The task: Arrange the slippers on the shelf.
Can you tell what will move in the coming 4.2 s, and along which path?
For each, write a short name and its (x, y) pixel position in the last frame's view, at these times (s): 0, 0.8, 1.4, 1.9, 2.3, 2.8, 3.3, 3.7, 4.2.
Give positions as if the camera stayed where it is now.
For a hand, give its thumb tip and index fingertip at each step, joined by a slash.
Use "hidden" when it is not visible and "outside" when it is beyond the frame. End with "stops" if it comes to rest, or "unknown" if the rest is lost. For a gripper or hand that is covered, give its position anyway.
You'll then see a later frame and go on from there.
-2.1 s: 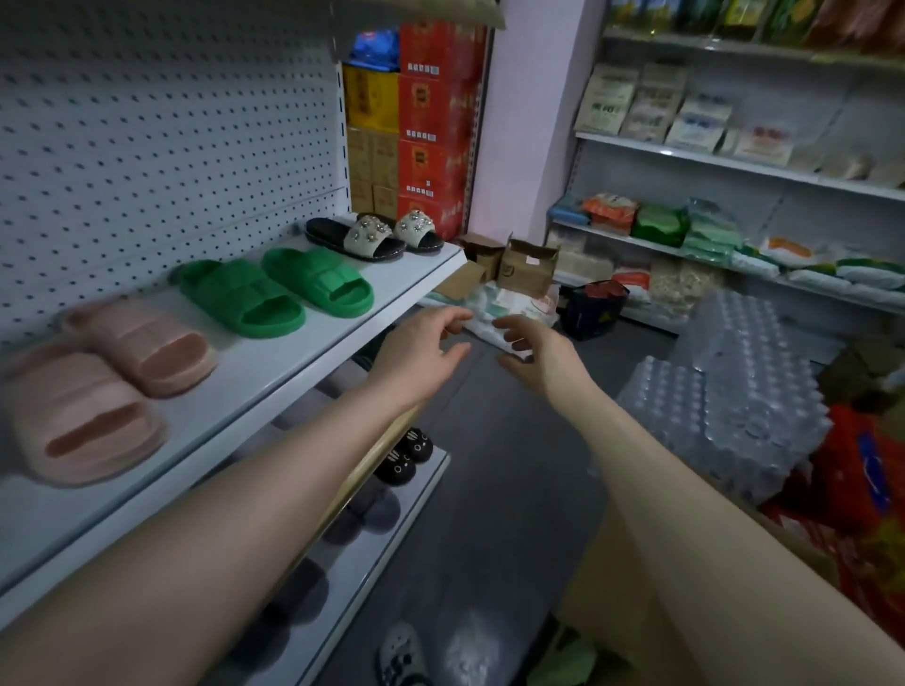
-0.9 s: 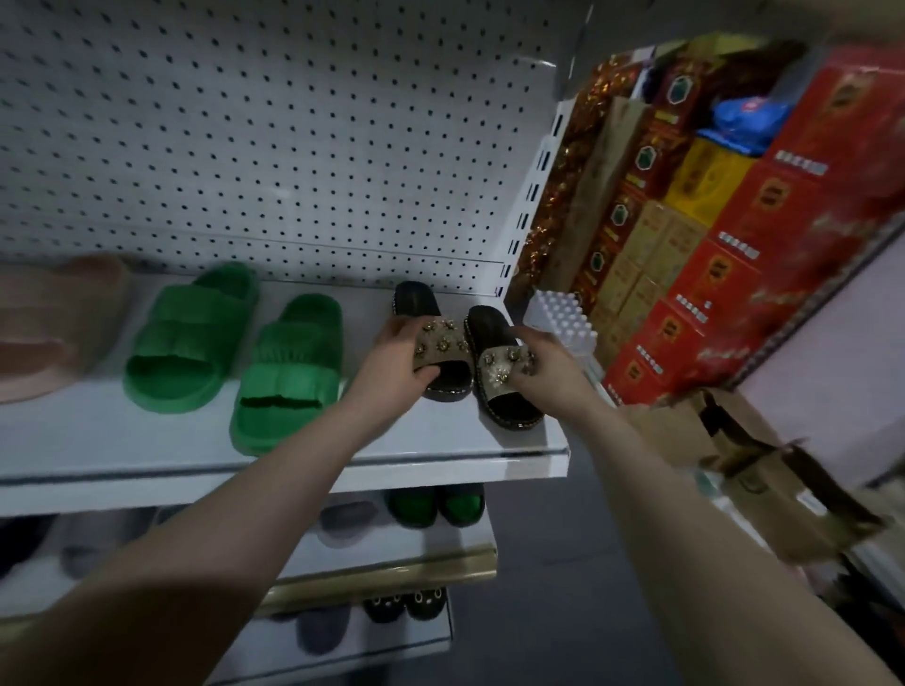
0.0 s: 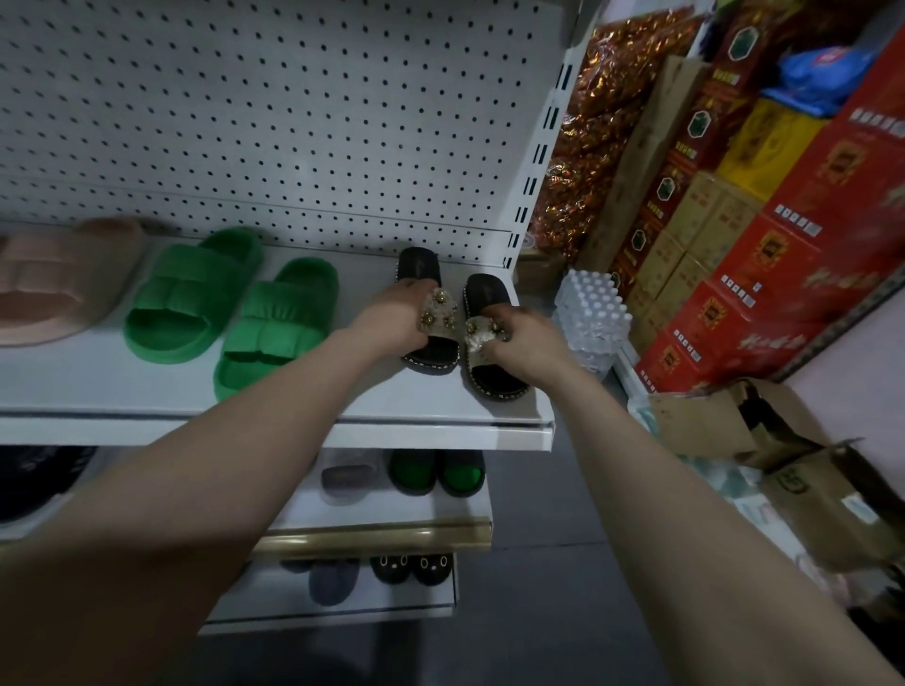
black slipper with studded strap: (428, 311) (438, 337) (440, 326) (443, 316) (445, 317) (431, 316) stops
black slipper with studded strap: (491, 337) (490, 336) (487, 322) (490, 315) (491, 317) (512, 321) stops
bright green slipper: (191, 296) (191, 296) (191, 296) (191, 296) (191, 296) (191, 296) (206, 299) (213, 299) (220, 317)
left hand: (418, 341)/(433, 296) (460, 392)/(434, 297) (457, 382)/(440, 289) (458, 373)/(444, 282) (462, 373)/(443, 282) (372, 312)/(366, 247) (213, 332)/(212, 254) (185, 322)/(207, 248) (208, 347)/(214, 265)
right hand: (488, 346)/(483, 313) (483, 355)/(508, 306) (479, 339)/(503, 299) (479, 334)/(502, 295) (486, 337)/(505, 295) (408, 306)/(422, 257) (255, 361)/(285, 281) (258, 369)/(286, 284) (268, 366)/(294, 282)

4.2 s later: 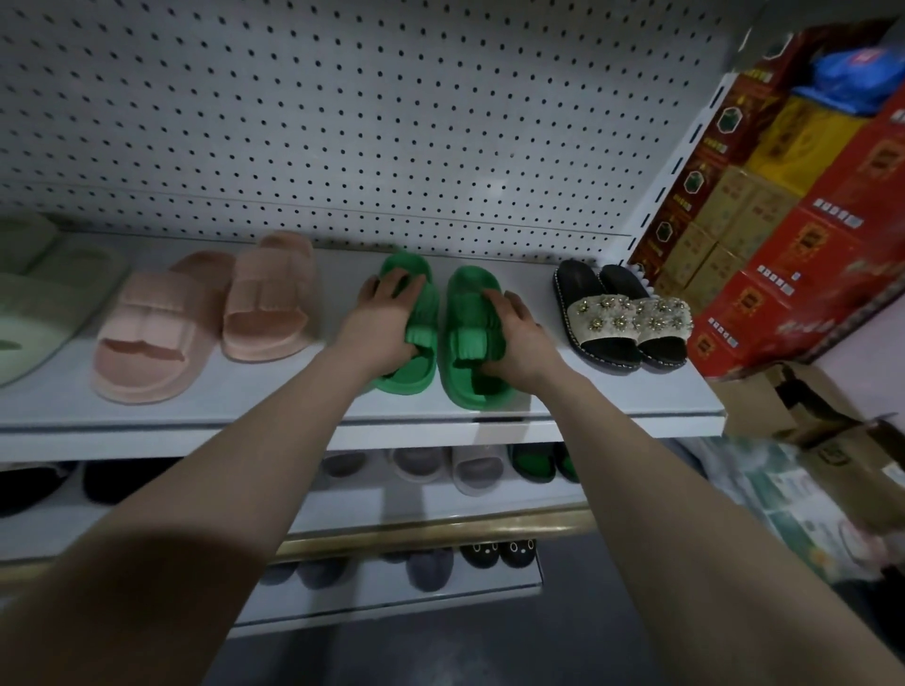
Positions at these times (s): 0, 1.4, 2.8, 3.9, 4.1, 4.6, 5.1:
bright green slipper: (406, 324) (445, 313) stops
bright green slipper: (474, 337) (499, 317) (517, 315) stops
pink slipper: (160, 328) (160, 328) (160, 328) (179, 329) stops
pink slipper: (270, 297) (270, 297) (270, 297) (263, 299) (262, 295) (258, 311) (238, 332)
left hand: (419, 353)/(417, 277) (459, 330)/(460, 269) (456, 344)/(453, 287) (179, 359)/(180, 270) (179, 354)/(172, 260) (180, 354)/(170, 264) (181, 360)/(185, 275)
right hand: (476, 368)/(489, 290) (491, 337)/(502, 283) (474, 325)/(487, 271) (248, 311)/(253, 235) (244, 303)/(250, 237) (242, 323)/(247, 255) (214, 359)/(241, 282)

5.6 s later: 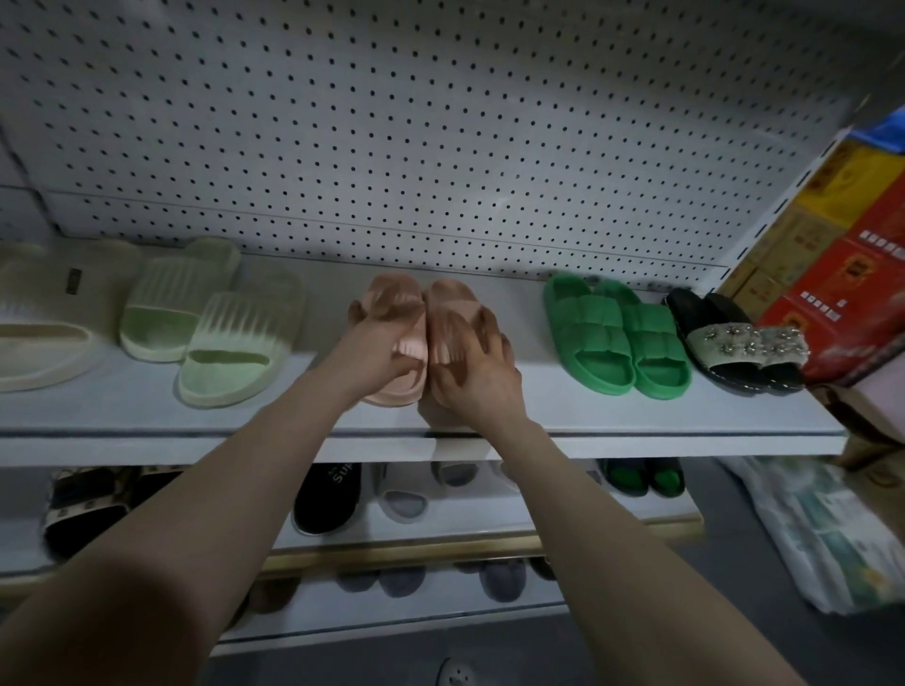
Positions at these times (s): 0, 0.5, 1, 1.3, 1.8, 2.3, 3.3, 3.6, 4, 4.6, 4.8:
pink slipper: (396, 339) (429, 325) (438, 319) (441, 319) (439, 324) (442, 325) (435, 322) stops
pink slipper: (454, 341) (485, 326) (491, 319) (493, 319) (490, 321) (497, 321) stops
pale green slipper: (175, 298) (175, 298) (175, 298) (175, 298) (175, 298) (175, 298) (194, 295) (194, 297) (200, 298) (196, 327) (191, 338)
pale green slipper: (240, 339) (240, 339) (240, 339) (240, 339) (240, 339) (240, 339) (246, 338) (256, 335) (264, 333) (273, 335) (273, 338)
left hand: (414, 360)/(422, 302) (449, 347)/(450, 297) (454, 337)/(461, 292) (458, 337)/(462, 294) (463, 319)/(458, 295) (431, 335)/(453, 316) (172, 323)/(180, 257) (152, 318)/(179, 255) (168, 305)/(195, 254) (166, 341)/(189, 278) (161, 353)/(187, 288)
right hand: (439, 369)/(454, 313) (471, 355)/(485, 301) (476, 351)/(491, 297) (485, 350)/(497, 297) (485, 352)/(498, 301) (491, 334)/(511, 291) (212, 358)/(243, 290) (240, 360)/(249, 291) (258, 360)/(253, 292) (278, 363)/(259, 297) (281, 361)/(261, 296)

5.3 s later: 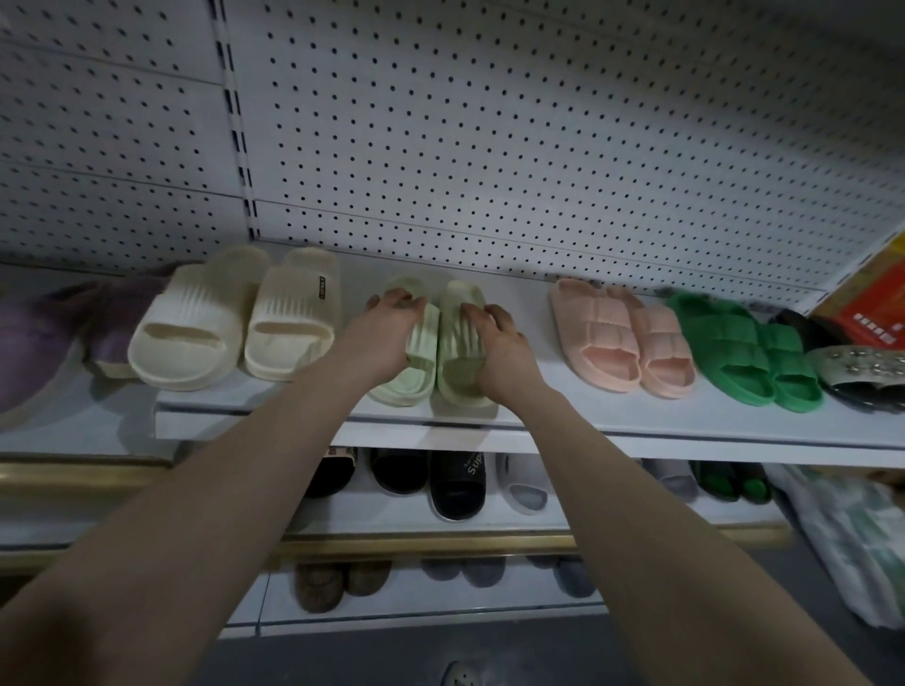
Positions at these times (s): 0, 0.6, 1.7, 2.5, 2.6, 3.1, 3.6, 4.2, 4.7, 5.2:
pale green slipper: (409, 341) (454, 325) stops
pale green slipper: (465, 344) (505, 333) (509, 329) (519, 328) stops
cream slipper: (197, 320) (197, 320) (197, 320) (197, 320) (197, 320) (206, 315) (200, 314) (219, 321) (265, 309) (270, 305)
cream slipper: (294, 314) (294, 314) (294, 314) (294, 314) (294, 314) (307, 314) (309, 320) (318, 331) (348, 318) (349, 312)
left hand: (403, 356)/(418, 295) (453, 341)/(463, 284) (474, 344)/(467, 280) (394, 297)/(390, 236) (365, 298)/(359, 240) (198, 301)/(235, 252) (208, 329)/(228, 257) (232, 342)/(241, 259) (274, 330)/(281, 254) (281, 322)/(284, 246)
right hand: (489, 365)/(468, 308) (532, 349)/(510, 299) (500, 341)/(518, 290) (424, 303)/(434, 247) (400, 312)/(407, 253) (307, 330)/(299, 261) (318, 335)/(301, 269) (333, 353)/(317, 285) (376, 335)/(354, 273) (384, 331)/(357, 267)

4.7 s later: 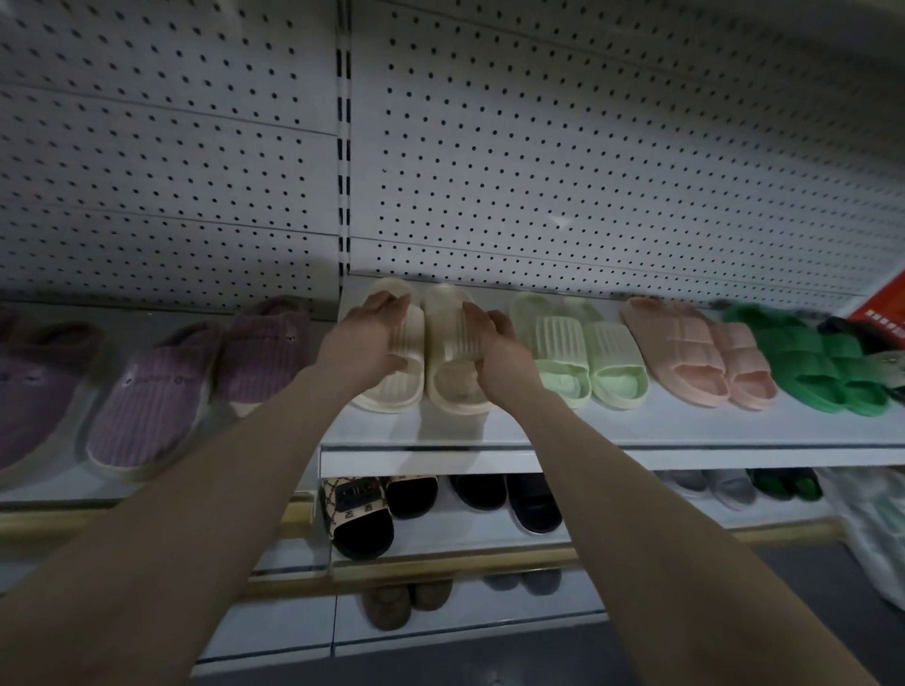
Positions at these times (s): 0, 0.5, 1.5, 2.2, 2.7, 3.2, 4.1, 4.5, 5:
purple ribbed slipper: (153, 399) (153, 399) (153, 399) (153, 399) (154, 399) (163, 396) (152, 397) (158, 391) (180, 370)
purple ribbed slipper: (264, 354) (264, 354) (264, 354) (264, 354) (251, 353) (267, 358) (242, 401) (246, 394) (255, 377)
left hand: (404, 367)/(405, 294) (411, 359)/(409, 287) (369, 335)/(358, 284) (195, 364)/(222, 317) (166, 427)/(188, 337) (176, 426)/(190, 338) (155, 459)/(186, 350) (165, 447)/(193, 344) (175, 423)/(212, 327)
right hand: (495, 366)/(469, 308) (502, 362)/(470, 302) (435, 342)/(417, 283) (278, 339)/(264, 296) (251, 346)/(252, 307) (240, 351)/(262, 327) (196, 418)/(232, 358) (176, 432)/(234, 361) (209, 407)/(247, 343)

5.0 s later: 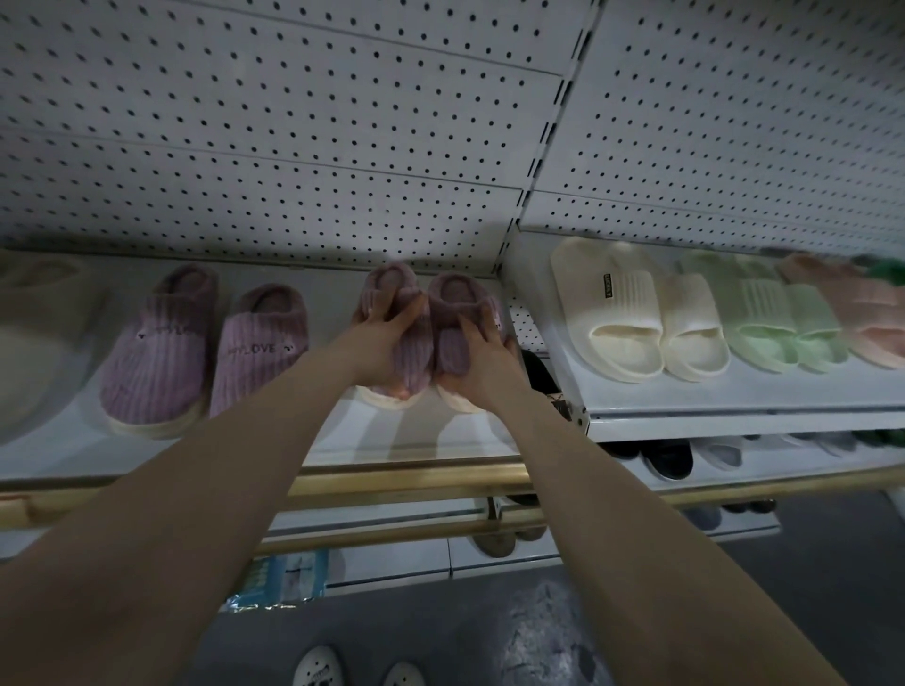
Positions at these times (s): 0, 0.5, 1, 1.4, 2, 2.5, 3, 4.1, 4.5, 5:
purple ribbed slipper: (160, 354) (160, 354) (160, 354) (178, 355) (166, 357) (165, 374) (172, 361) (180, 335) stops
purple ribbed slipper: (259, 352) (259, 352) (259, 352) (262, 373) (257, 369) (247, 373) (250, 357) (254, 336) (235, 341) (235, 341)
left hand: (413, 389)/(422, 291) (423, 351)/(421, 293) (298, 354)/(315, 313) (216, 371)/(195, 289) (194, 397)/(201, 315) (189, 451)/(185, 323) (194, 441)/(195, 308) (202, 384)/(198, 300) (120, 374)/(140, 320) outside
right hand: (436, 372)/(457, 307) (443, 368)/(460, 311) (383, 347)/(374, 301) (238, 383)/(276, 312) (220, 395)/(280, 308) (217, 408)/(278, 321) (216, 404)/(282, 312) (233, 367)/(290, 297) (179, 355)/(197, 293) outside/(17, 287)

